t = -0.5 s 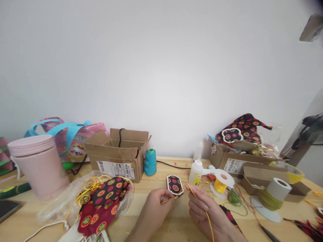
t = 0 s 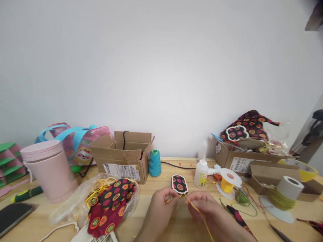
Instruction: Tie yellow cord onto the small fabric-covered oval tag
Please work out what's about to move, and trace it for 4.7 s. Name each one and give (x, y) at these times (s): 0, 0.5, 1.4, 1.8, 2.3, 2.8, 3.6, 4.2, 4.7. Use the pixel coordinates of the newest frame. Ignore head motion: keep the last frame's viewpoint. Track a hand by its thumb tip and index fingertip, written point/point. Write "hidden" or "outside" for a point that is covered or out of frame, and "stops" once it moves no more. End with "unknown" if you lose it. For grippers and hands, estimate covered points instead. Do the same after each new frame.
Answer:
small fabric-covered oval tag with white rim: (180, 185) (181, 193) (179, 186) (178, 183) (179, 183) (180, 185) (180, 186) (179, 188) (178, 188)
length of yellow cord: (192, 204) (188, 216) (185, 210) (195, 199) (194, 191) (180, 199) (181, 201) (181, 199) (184, 217)
left hand: (178, 196)/(180, 199) (180, 211)/(186, 214) (176, 201)/(180, 203) (177, 195)/(177, 199) (179, 195)/(180, 197) (183, 202)/(185, 205) (180, 195)/(183, 203) (179, 190)/(180, 199) (174, 204)/(178, 210)
right hand: (190, 200)/(186, 204) (186, 194)/(184, 194) (179, 202)/(184, 215) (190, 189)/(188, 193) (195, 189)/(192, 187) (184, 206)/(175, 197) (181, 202)/(176, 203) (184, 195)/(182, 202) (181, 205)/(182, 201)

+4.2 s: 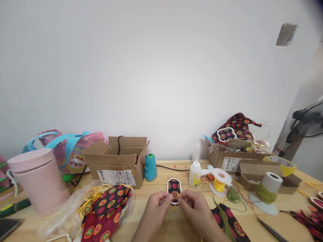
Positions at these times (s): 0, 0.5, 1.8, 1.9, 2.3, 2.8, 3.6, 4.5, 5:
length of yellow cord: (177, 201) (180, 219) (183, 218) (184, 218) (182, 212) (172, 204) (178, 204) (186, 206) (184, 211)
left hand: (174, 193)/(176, 202) (170, 207)/(174, 213) (173, 205)/(178, 208) (174, 203)/(178, 207) (175, 201)/(180, 202) (173, 201)/(177, 206) (174, 199)/(176, 206) (177, 200)/(179, 207) (176, 201)/(178, 208)
right hand: (179, 197)/(177, 204) (176, 207)/(177, 203) (180, 204)/(177, 208) (180, 204)/(177, 208) (178, 201)/(176, 204) (177, 201)/(174, 202) (180, 202)/(177, 204) (180, 199)/(182, 201) (177, 199)/(179, 202)

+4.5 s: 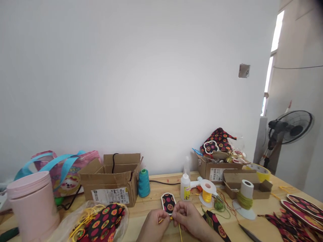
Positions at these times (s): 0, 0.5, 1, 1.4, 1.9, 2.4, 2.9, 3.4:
length of yellow cord: (177, 222) (176, 227) (179, 219) (176, 208) (175, 211) stops
left hand: (170, 216)/(171, 223) (169, 218)/(171, 224) (169, 214)/(169, 220) (172, 213)/(170, 223) (171, 213)/(174, 218) (173, 210)/(174, 214) (173, 212)/(177, 213) (172, 211)/(174, 210)
right hand: (171, 214)/(174, 217) (169, 215)/(171, 218) (173, 207)/(174, 218) (177, 203)/(174, 201) (171, 212)/(170, 211) (174, 206)/(172, 213) (171, 213)/(171, 211) (175, 212)/(173, 210)

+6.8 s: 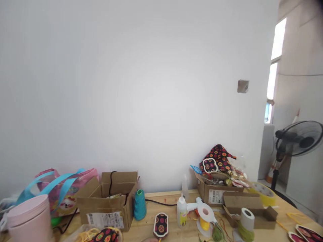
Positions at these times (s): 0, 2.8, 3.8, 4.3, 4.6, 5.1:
length of yellow cord: hidden hidden outside outside outside (158, 238)

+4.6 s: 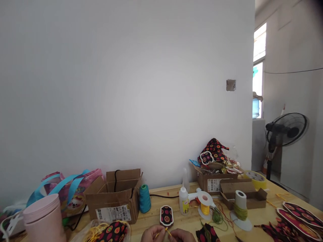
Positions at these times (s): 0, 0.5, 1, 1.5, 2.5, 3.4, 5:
length of yellow cord: (166, 228) (164, 224) (168, 225) (170, 225) (165, 222) (163, 220) (164, 224)

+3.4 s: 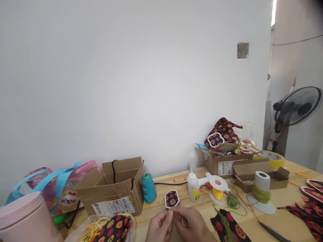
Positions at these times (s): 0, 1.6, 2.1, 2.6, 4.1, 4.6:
length of yellow cord: (170, 211) (172, 216) (181, 212) (172, 214) (171, 221) (169, 221)
left hand: (173, 210)/(173, 222) (175, 214)/(177, 212) (174, 212)/(178, 213) unknown
right hand: (175, 217)/(170, 220) (172, 228)/(173, 223) (183, 206)/(179, 213) (176, 208)/(176, 213) stops

